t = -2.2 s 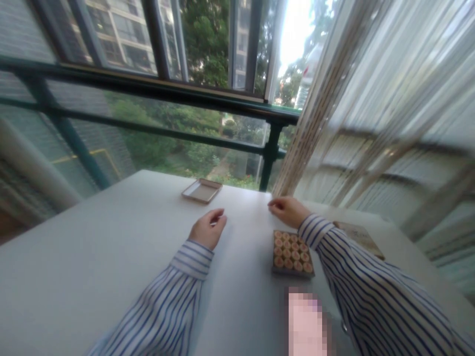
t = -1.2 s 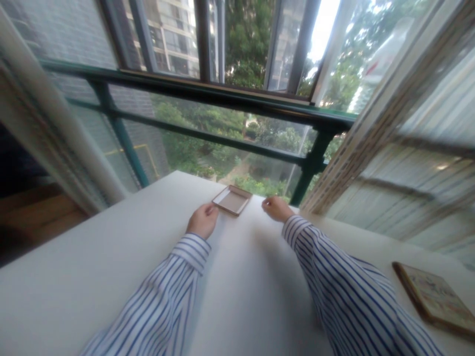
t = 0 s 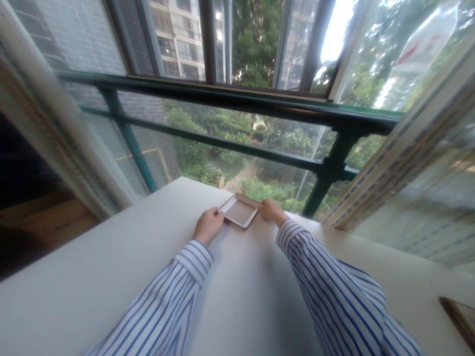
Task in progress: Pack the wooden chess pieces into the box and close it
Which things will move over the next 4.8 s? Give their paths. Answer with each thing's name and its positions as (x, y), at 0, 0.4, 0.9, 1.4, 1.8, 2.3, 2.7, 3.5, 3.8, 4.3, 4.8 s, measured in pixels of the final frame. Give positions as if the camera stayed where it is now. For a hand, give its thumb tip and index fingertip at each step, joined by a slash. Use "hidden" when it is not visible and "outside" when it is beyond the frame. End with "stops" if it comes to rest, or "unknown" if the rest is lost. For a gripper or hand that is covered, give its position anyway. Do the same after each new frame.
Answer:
printed chess box lid: (240, 211) (240, 210) (241, 209) (265, 216) (302, 233) (354, 270) (381, 294) (403, 315) (410, 316) (403, 330) (393, 332)
left hand: (222, 214)/(224, 217) (223, 212)/(224, 216) (218, 210)/(216, 204) (237, 218)/(235, 209) (270, 233)/(264, 221) (318, 265)/(307, 249) (343, 284)/(328, 269) (347, 304)/(335, 284) (344, 299)/(332, 278) (336, 290)/(334, 279) (342, 298)/(325, 273)
right hand: (260, 208)/(261, 212) (260, 206)/(259, 212) (264, 204)/(262, 209) (292, 211)/(288, 213) (337, 230)/(327, 225) (401, 268)/(384, 255) (432, 294)/(410, 276) outside/(442, 312) outside/(474, 334) outside/(464, 347) outside

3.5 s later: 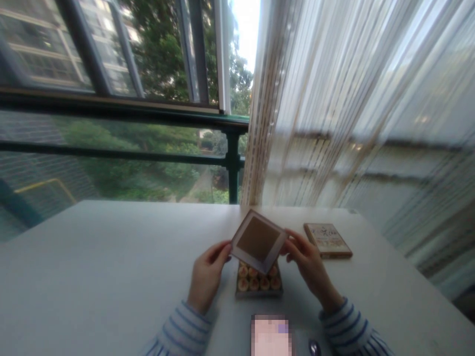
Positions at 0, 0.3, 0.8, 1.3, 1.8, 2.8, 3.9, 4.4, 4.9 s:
printed chess box lid: (258, 241) (257, 239) (253, 248) (250, 252) (251, 254) (255, 259) (256, 244) (251, 243) (253, 249)
left hand: (231, 250)/(231, 243) (226, 248)/(227, 239) (221, 244)/(228, 239) (226, 247)/(226, 239) (227, 250)/(224, 239) (232, 252)/(228, 238) (244, 261)/(239, 247) (234, 254)/(226, 240) (233, 255)/(225, 237)
right hand: (288, 243)/(284, 232) (288, 251)/(287, 235) (284, 261)/(279, 242) (283, 264)/(275, 250) (285, 258)/(277, 244) (276, 260)/(273, 243) (276, 257)/(285, 233) (271, 265)/(280, 234) (283, 254)/(280, 239)

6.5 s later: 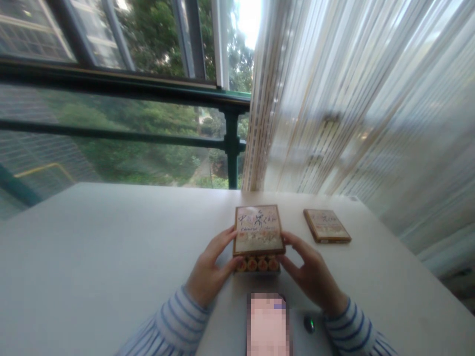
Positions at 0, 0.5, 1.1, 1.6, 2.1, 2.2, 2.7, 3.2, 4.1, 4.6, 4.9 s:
printed chess box lid: (258, 229) (259, 234) (258, 239) (259, 242) (259, 241) (259, 242) (259, 243) (259, 244) (258, 248) stops
left hand: (239, 259)/(238, 233) (239, 262)/(240, 237) (245, 279)/(240, 239) (252, 320)/(241, 249) (253, 299)/(238, 244) (248, 286)/(236, 241) (241, 272)/(241, 242) (241, 271)/(242, 242) (238, 276)/(240, 249) stops
right hand: (283, 259)/(282, 234) (282, 264)/(280, 241) (282, 270)/(278, 248) (282, 272)/(278, 250) (283, 273)/(279, 250) (284, 273)/(279, 250) (283, 274)/(278, 251) (281, 272)/(277, 252) (281, 276)/(276, 258) stops

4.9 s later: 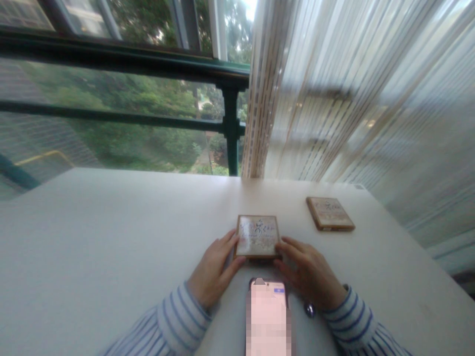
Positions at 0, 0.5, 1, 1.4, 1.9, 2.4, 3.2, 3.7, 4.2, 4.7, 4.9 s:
left hand: (240, 261)/(242, 236) (240, 258)/(244, 239) (241, 258)/(245, 239) (245, 248)/(247, 236) (253, 246)/(249, 223) (253, 246)/(250, 223) (251, 244)/(249, 222) (241, 236)/(243, 224) (238, 235)/(242, 227) (239, 233)/(239, 224) (242, 232)/(239, 224)
right hand: (280, 263)/(276, 246) (281, 258)/(274, 242) (280, 258)/(275, 241) (279, 257)/(275, 242) (281, 251)/(277, 235) (272, 233)/(266, 220) (278, 241)/(273, 225) (278, 242)/(273, 231) stops

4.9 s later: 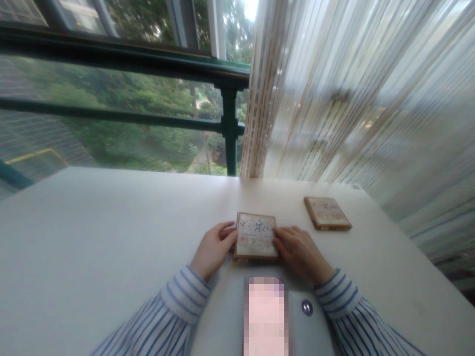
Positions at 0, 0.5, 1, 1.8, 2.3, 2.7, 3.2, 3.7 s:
printed chess box lid: (256, 236) (256, 236) (256, 236) (258, 232) (260, 231) (261, 230) (270, 230) (292, 235)
box base filled with wooden chess pieces: hidden hidden hidden (258, 256) (260, 256) (261, 255) (270, 258) (292, 263)
left hand: (241, 232)/(237, 223) (242, 232)/(236, 223) (245, 234)/(239, 223) (243, 230)/(237, 220) (243, 231)/(243, 221) (244, 229)/(244, 221) (251, 228)/(251, 221) (272, 233)/(272, 223)
right hand: (276, 242)/(272, 231) (276, 242)/(272, 232) (276, 242)/(272, 231) (281, 231)/(277, 223) (284, 230)/(280, 222) (286, 228)/(280, 220) (296, 231)/(287, 221) (319, 236)/(309, 225)

